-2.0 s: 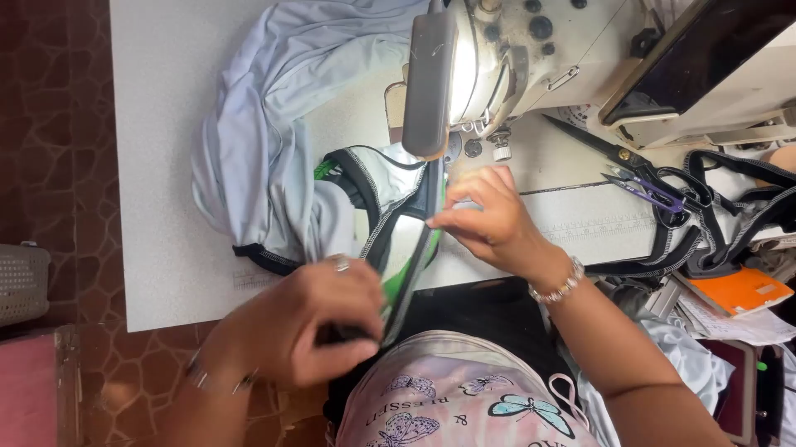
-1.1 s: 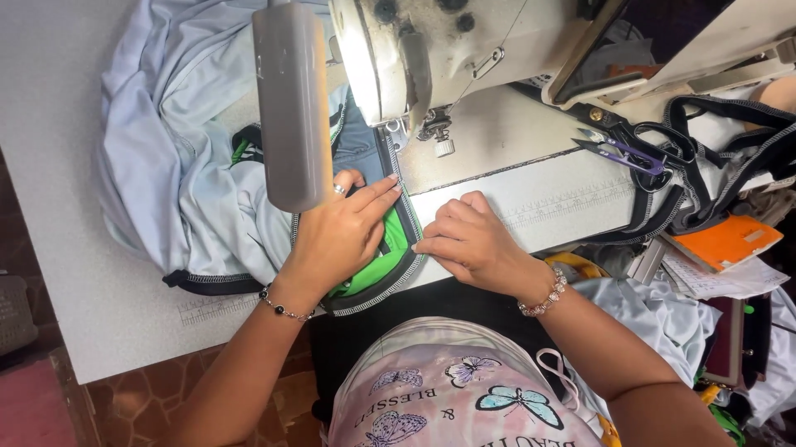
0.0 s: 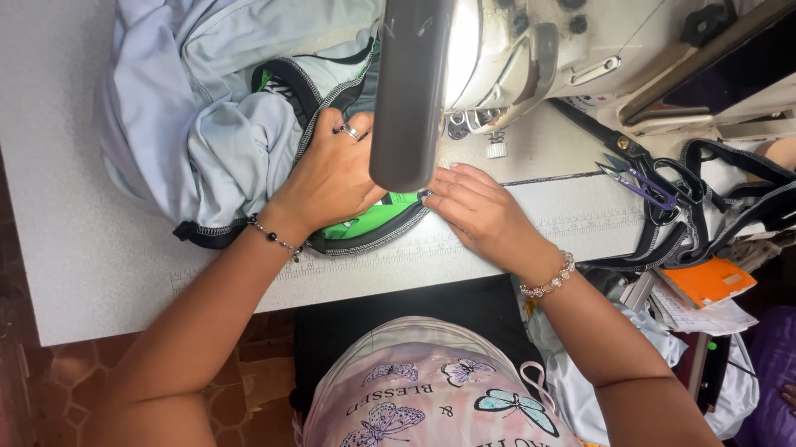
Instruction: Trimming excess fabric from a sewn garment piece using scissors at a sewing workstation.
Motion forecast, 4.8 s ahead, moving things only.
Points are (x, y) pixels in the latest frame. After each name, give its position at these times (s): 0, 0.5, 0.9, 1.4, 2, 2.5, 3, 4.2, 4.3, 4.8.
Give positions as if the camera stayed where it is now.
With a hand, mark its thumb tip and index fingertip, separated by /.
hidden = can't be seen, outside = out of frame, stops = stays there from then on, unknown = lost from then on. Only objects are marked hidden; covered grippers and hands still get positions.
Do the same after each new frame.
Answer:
left hand: (390, 169)/(383, 167) (373, 140)/(384, 150) (303, 231)/(306, 218) (302, 249)/(301, 241) (335, 240)/(364, 229) (414, 230)/(405, 184) (405, 234)/(427, 199) (393, 222)/(422, 192) (392, 212)/(411, 183) (393, 192)/(384, 196)
right hand: (431, 205)/(426, 206) (439, 172)/(441, 185) (418, 172)/(415, 170) (419, 166)/(419, 169) (414, 271)/(402, 272) (434, 279)/(425, 280) (430, 276)/(417, 270) (426, 234)/(420, 230) (424, 220)/(420, 217) (427, 176)/(430, 182)

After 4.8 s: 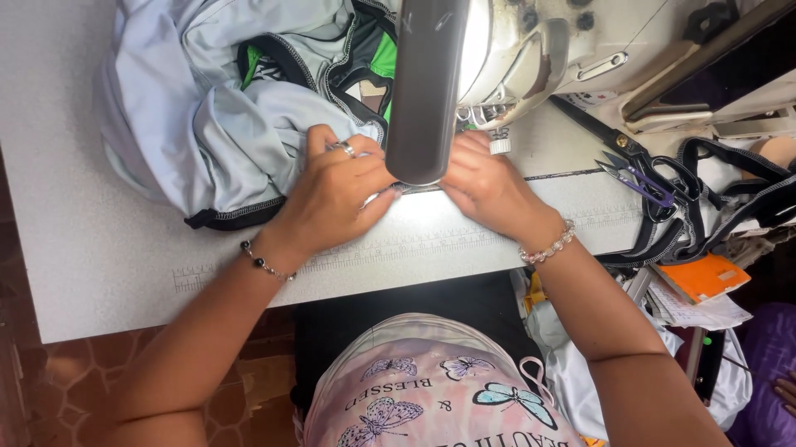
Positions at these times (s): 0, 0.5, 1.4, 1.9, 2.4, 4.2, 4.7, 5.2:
pale blue jersey with green and black trim: (243, 99) (247, 100) (253, 106) (252, 104) (248, 104) (247, 56) (254, 49) (209, 17)
left hand: (397, 188)/(388, 191) (393, 162)/(384, 176) (423, 240)/(425, 197) (412, 203)/(408, 192) (402, 180)/(390, 187) (417, 134)/(399, 88) (417, 136)/(395, 90) (343, 85)/(312, 40)
right hand: (431, 172)/(433, 178) (411, 176)/(413, 170) (428, 217)/(430, 217) (435, 192)/(426, 193) (455, 164)/(443, 173) unknown

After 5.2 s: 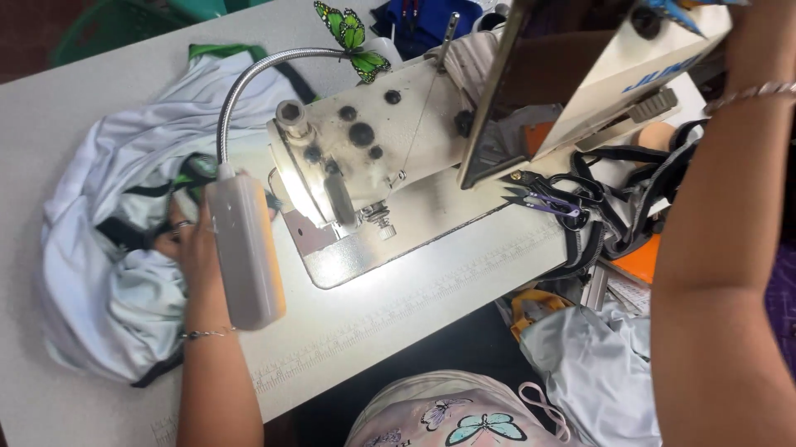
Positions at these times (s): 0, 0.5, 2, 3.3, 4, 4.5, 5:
pale blue jersey with green and black trim: (137, 211) (97, 272) (93, 297) (145, 367) (150, 362) (155, 360) (157, 360)
large black tailor scissors: (542, 185) (542, 185) (364, 368) (425, 406) (398, 394) (397, 391) (396, 386)
purple thread snips: (546, 202) (526, 213) (496, 202) stops
left hand: (267, 218)/(230, 193) (255, 287)/(240, 246) (259, 304)/(254, 299) (335, 349)/(308, 304) (342, 350)/(302, 304) (343, 350)/(304, 305) (349, 363)/(314, 314)

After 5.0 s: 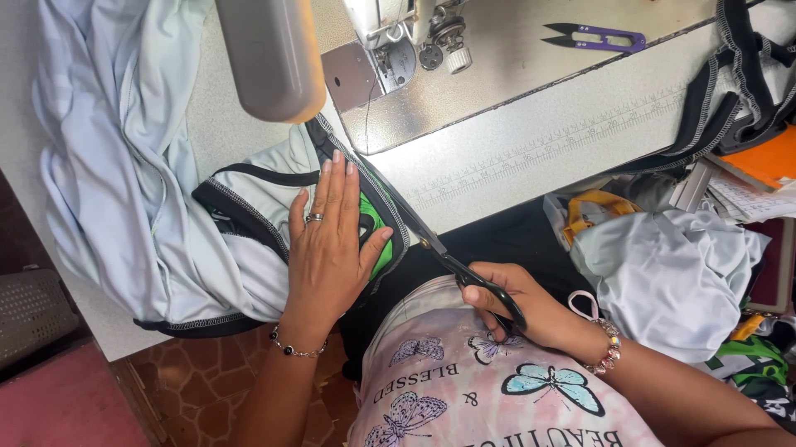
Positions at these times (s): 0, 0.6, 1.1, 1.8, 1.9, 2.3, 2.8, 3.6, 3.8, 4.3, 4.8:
pale blue jersey with green and black trim: (180, 192) (185, 206) (156, 174) (184, 218) (188, 218) (186, 218) (192, 217) (190, 214) (189, 214) (194, 221) (140, 203)
large black tailor scissors: (442, 255) (465, 248) (465, 225) (434, 263) (429, 261) (437, 258) (439, 255) (439, 249) (439, 249) (448, 255) (555, 79)
left hand: (391, 226)/(352, 167) (321, 237)/(302, 212) (217, 105)/(246, 57) (366, 192)/(318, 145) (366, 192)/(319, 145) (369, 195)/(318, 146) (380, 207)/(327, 155) (392, 230)/(341, 173) (393, 233)/(342, 176) (334, 248)/(317, 236) (240, 185)/(260, 181)
right hand: (460, 292)/(478, 305) (480, 293)/(498, 295) (474, 266)/(512, 264) (478, 297)/(480, 323) (468, 298)/(488, 323) (473, 297)/(498, 316) (469, 296)/(499, 313) (469, 287)/(502, 306) (468, 290)/(499, 306) (481, 296)/(501, 316) (558, 145)/(606, 136)

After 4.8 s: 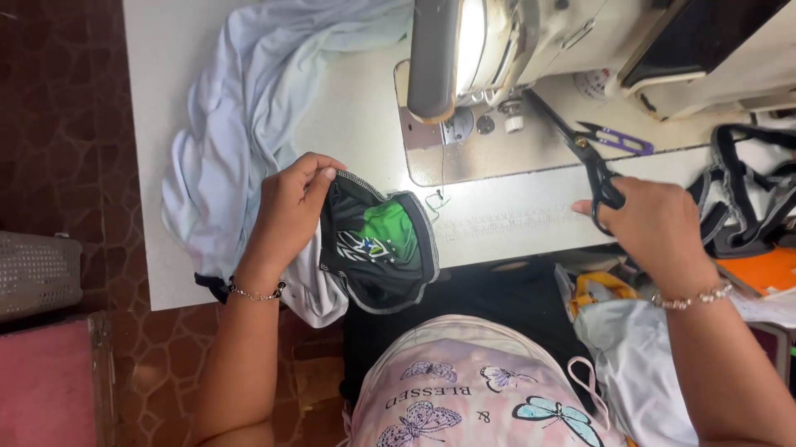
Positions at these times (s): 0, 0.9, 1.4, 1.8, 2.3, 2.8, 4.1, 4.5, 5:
pale blue jersey with green and black trim: (255, 168) (275, 145) (271, 118) (245, 144) (262, 182) (271, 148) (307, 149) (299, 134) (299, 130)
large black tailor scissors: (585, 151) (606, 115) (611, 123) stops
left hand: (329, 174)/(342, 176) (401, 148)/(402, 143) (348, 120)/(367, 113) (325, 170)/(337, 137) (252, 173)/(261, 166) (274, 148)/(271, 142) (443, 146)/(424, 119) (436, 130)/(430, 114) (422, 114)/(432, 111)
right hand: (579, 208)/(620, 209) (574, 162)/(583, 131) (767, 115)/(782, 110) (671, 170)/(664, 183) (399, 222)/(397, 183) (392, 291)/(397, 292) (466, 182)/(468, 157) (466, 174)/(465, 148) (566, 157)/(588, 167)

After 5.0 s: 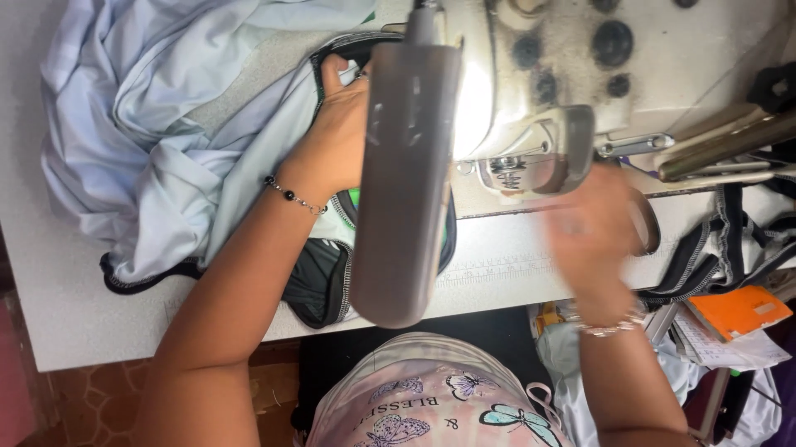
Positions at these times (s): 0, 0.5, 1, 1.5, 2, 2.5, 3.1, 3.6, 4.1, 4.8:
left hand: (387, 135)/(399, 135) (395, 144)/(406, 136) (429, 270)/(427, 245) (433, 268)/(442, 197) (424, 264)/(441, 193) (424, 248)/(428, 186) (423, 236)/(419, 205) (398, 192)/(391, 190) (380, 155)/(391, 157) (425, 150)/(424, 98)
right hand: (555, 203)/(577, 220) (739, 190)/(735, 177) (446, 230)/(443, 235) (450, 247)/(442, 242) (447, 241)/(439, 239) (442, 228)/(437, 229) (442, 228)/(435, 228) (440, 220)/(436, 220) (445, 216)/(441, 218) (455, 216)/(474, 228)

